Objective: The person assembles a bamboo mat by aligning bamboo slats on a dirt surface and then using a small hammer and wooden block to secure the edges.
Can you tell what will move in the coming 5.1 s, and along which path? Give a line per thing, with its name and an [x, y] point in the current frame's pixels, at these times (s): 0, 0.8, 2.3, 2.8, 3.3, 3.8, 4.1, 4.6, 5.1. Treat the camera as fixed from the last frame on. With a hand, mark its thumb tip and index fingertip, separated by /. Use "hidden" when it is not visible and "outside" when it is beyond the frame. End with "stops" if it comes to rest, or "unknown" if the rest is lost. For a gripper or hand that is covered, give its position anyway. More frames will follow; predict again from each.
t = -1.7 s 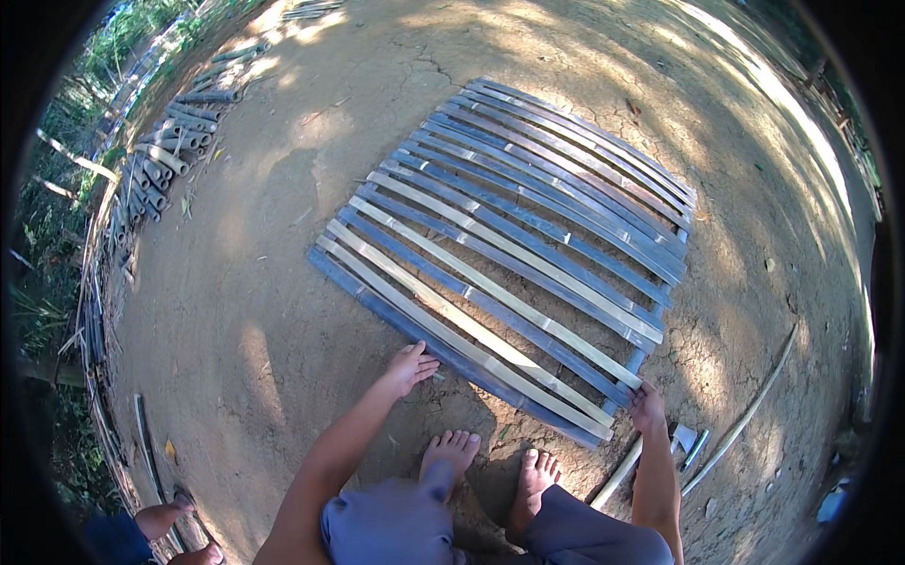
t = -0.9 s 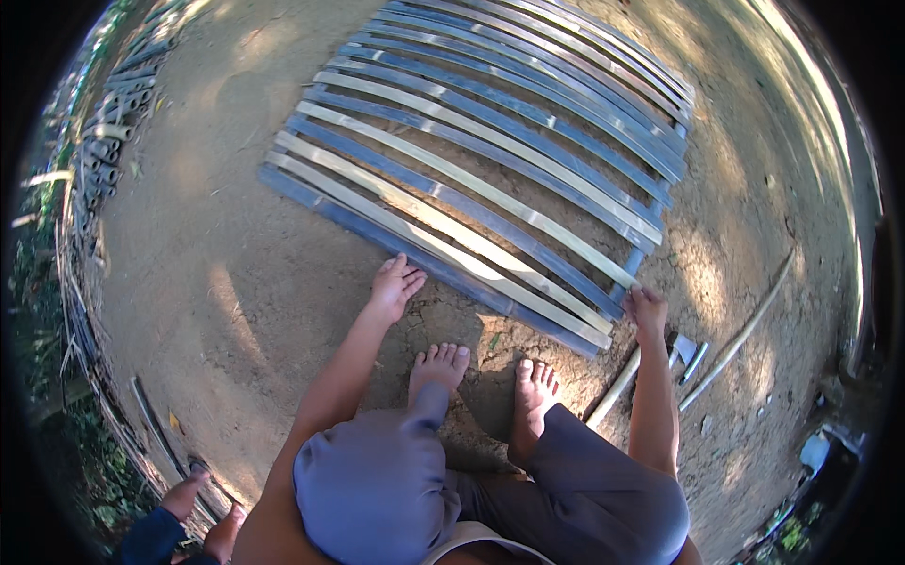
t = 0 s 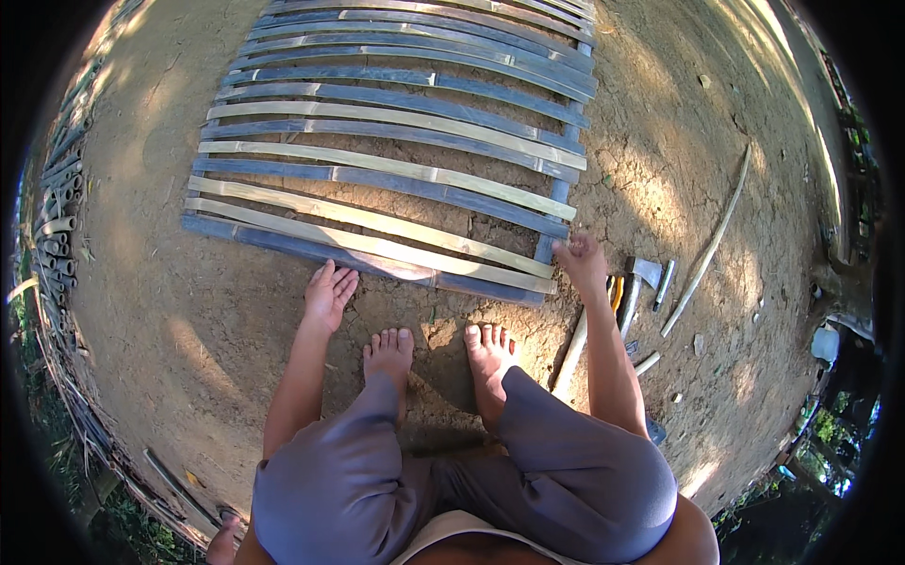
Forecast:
bamboo slat mat: [403, 102] [384, 116] [381, 82] [361, 50] [287, 29] [254, 76] [244, 64] [287, 61] [316, 84]
left hand: [328, 260]/[336, 261] [347, 254]/[351, 260] [225, 231]/[246, 223] [229, 248]/[251, 237] [219, 263]/[225, 227] [239, 281]/[241, 250] [230, 284]/[233, 248] [237, 285]/[245, 253] [243, 304]/[256, 280]
right hand: [556, 250]/[573, 240] [556, 267]/[560, 260] [597, 74]/[603, 95] [642, 52]/[637, 67] [755, 57]/[746, 52] [758, 74]/[750, 68] [733, 51]/[742, 43] [702, 33]/[697, 38] [626, 29]/[622, 39]

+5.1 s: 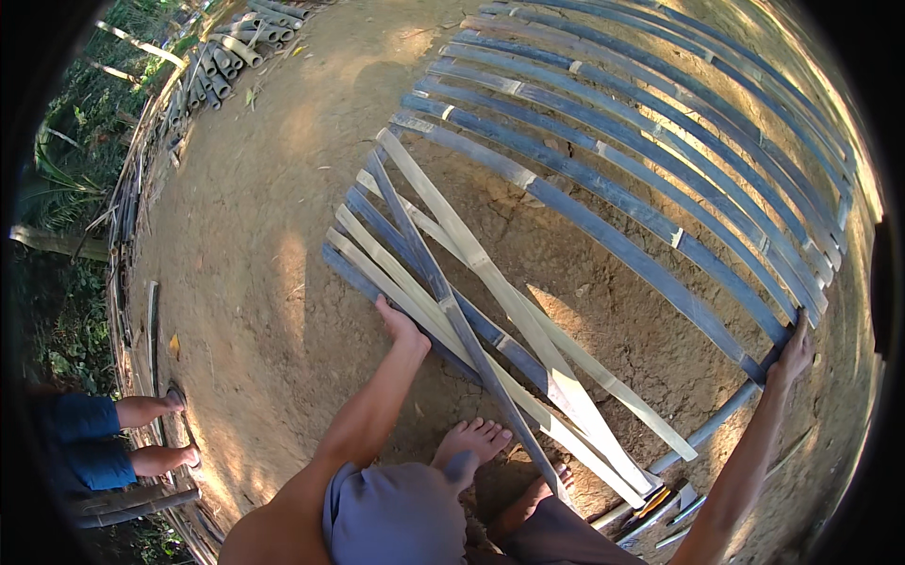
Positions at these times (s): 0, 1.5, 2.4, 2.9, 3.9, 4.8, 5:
bamboo slat mat: [601, 191] [595, 243] [634, 270] [630, 274] [623, 269] stops
left hand: [377, 294]/[400, 282] [386, 302]/[393, 320] [500, 388]/[520, 374] [574, 324]/[586, 307] [556, 335]/[561, 324] [527, 376]/[538, 365] [539, 367]/[549, 355]
right hand: [802, 312]/[794, 314] [604, 437]/[620, 418] [657, 387]/[669, 372] [689, 447]/[699, 440] [649, 438]/[658, 433] [643, 468]/[649, 464] [654, 460]/[660, 455]

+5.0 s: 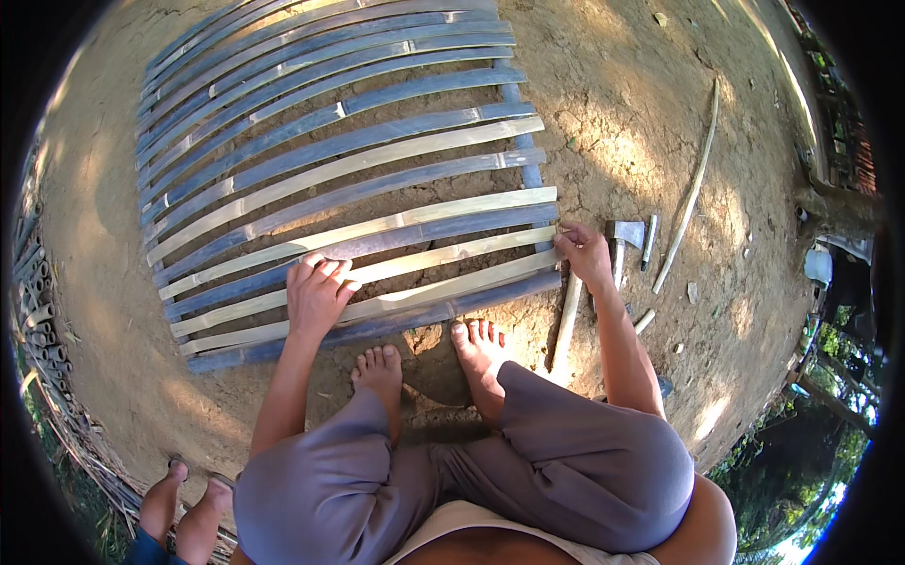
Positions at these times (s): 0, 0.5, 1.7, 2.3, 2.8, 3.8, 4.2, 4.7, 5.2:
bamboo slat mat: [328, 134] [333, 131] [299, 147] [311, 131] [309, 130] [282, 149] [291, 136] [289, 126] [341, 70]
left hand: [350, 280]/[347, 263] [344, 230]/[340, 218] [243, 353]/[260, 347] [216, 377]/[232, 345] [213, 378]/[224, 353] [184, 349]/[188, 359] [170, 319]/[183, 325] [155, 320]/[171, 322] [128, 222]/[135, 232]
right hand: [558, 235]/[563, 224] [557, 200]/[557, 192] [559, 236]/[551, 234] [572, 246]/[558, 249] [560, 264]/[545, 264] [567, 256]/[561, 263] [576, 249]/[568, 265] [597, 260]/[592, 283] [569, 234]/[562, 248]

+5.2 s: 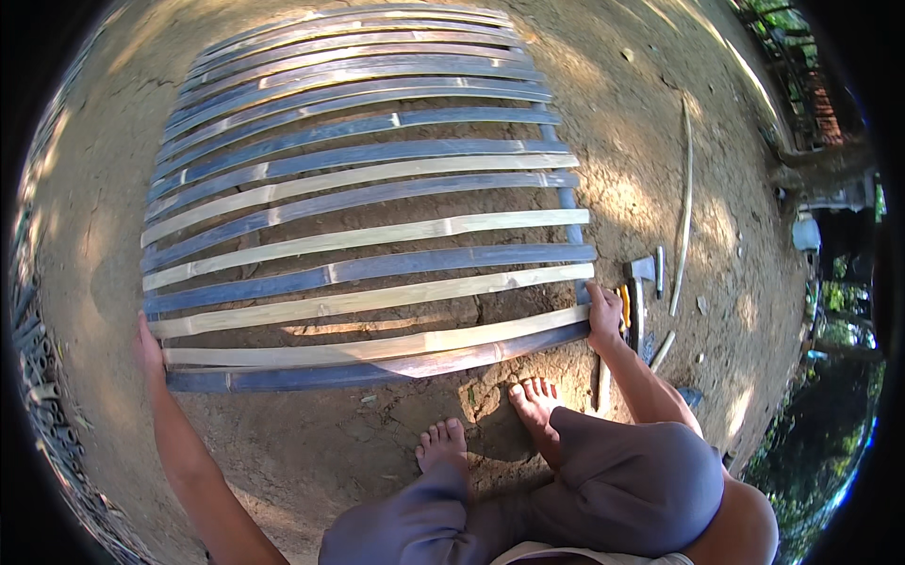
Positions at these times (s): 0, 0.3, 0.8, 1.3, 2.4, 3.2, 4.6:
bamboo slat mat: [361, 153] [376, 174] [375, 190] [393, 180] [355, 199] [410, 186] [391, 197]
left hand: [139, 314]/[146, 324] [146, 340]/[155, 346] [162, 351]/[157, 351] [314, 415]/[332, 412] [368, 405]/[405, 386] [380, 430]/[393, 422] [91, 317]/[126, 320]
right hand: [588, 283]/[584, 298] [592, 308]/[586, 323] [581, 321]/[573, 328] [585, 313]/[573, 318] [742, 345]/[735, 340] [479, 31]/[478, 24] [749, 139]/[745, 160]

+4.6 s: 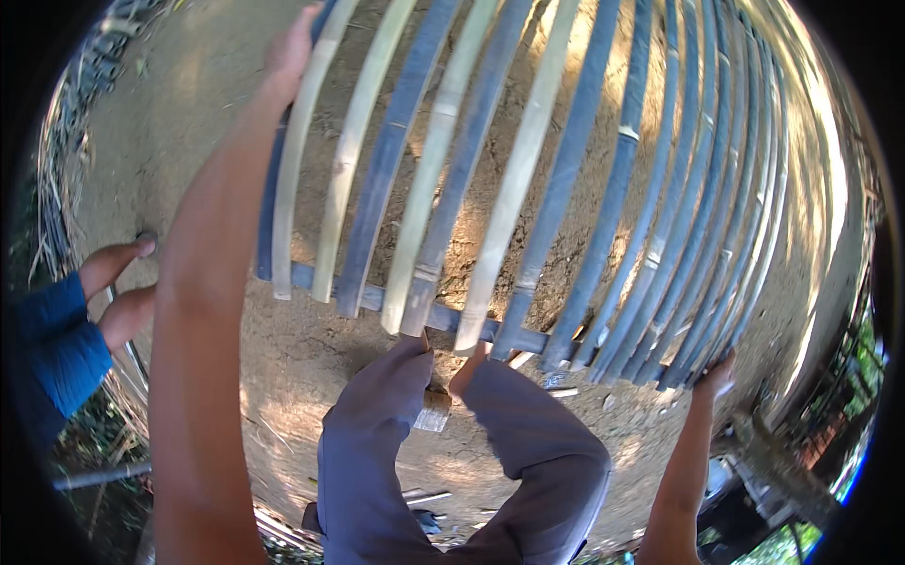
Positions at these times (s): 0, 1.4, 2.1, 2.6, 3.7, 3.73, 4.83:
bamboo slat mat: [559, 162] [541, 149] [544, 146] [551, 149] [531, 139] [530, 138] [546, 147]
short thick wooden stick: [536, 354] [536, 354] [515, 388] stops
small hatchet: [584, 349] [584, 349] [584, 349] [584, 349] [592, 347] [592, 346] [588, 379]
left hand: [318, 12]/[328, 36] [381, 206]/[383, 214] [360, 177]/[376, 188] [369, 182]/[378, 196] [363, 175]/[374, 188] [363, 174]/[374, 188] [378, 190]/[386, 200]
right hand: [734, 350]/[720, 356] [566, 332]/[577, 330] [505, 377]/[526, 373] [560, 324]/[581, 320] [561, 346]/[591, 345] [562, 345]/[592, 345] [547, 316]/[586, 317]

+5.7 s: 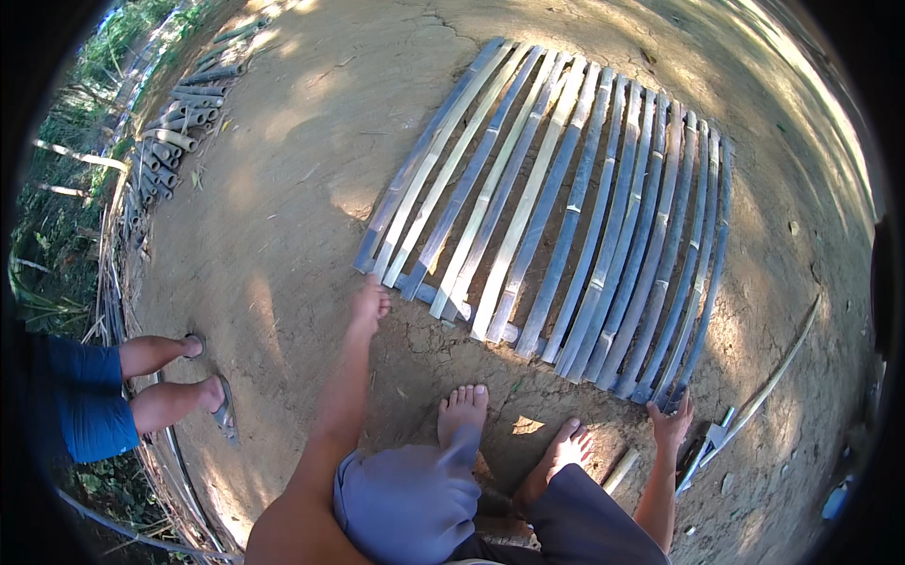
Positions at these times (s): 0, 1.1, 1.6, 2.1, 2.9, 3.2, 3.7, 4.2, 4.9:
bamboo slat mat: [573, 212] [575, 202] [576, 204] [577, 213] [617, 241] [614, 239] [606, 235] [610, 238] [616, 248]
short thick wooden stick: [619, 472] [619, 472] [619, 472] [619, 472] [619, 472] [619, 472] [619, 472] [619, 472] [600, 488]
left hand: [377, 274]/[389, 293] [335, 213]/[346, 226] [337, 206]/[338, 223] [343, 201]/[337, 213] [355, 298]/[344, 286] [297, 345]/[288, 335] [178, 372]/[173, 362] [301, 389]/[296, 375] [297, 323]/[295, 301]
right hand: [654, 404]/[689, 389] [695, 372]/[687, 382] [697, 380]/[688, 398] [676, 393]/[668, 412] [633, 426]/[657, 416] [631, 423]/[655, 413] [643, 424]/[662, 413] [641, 424]/[661, 413] [619, 462]/[641, 452]

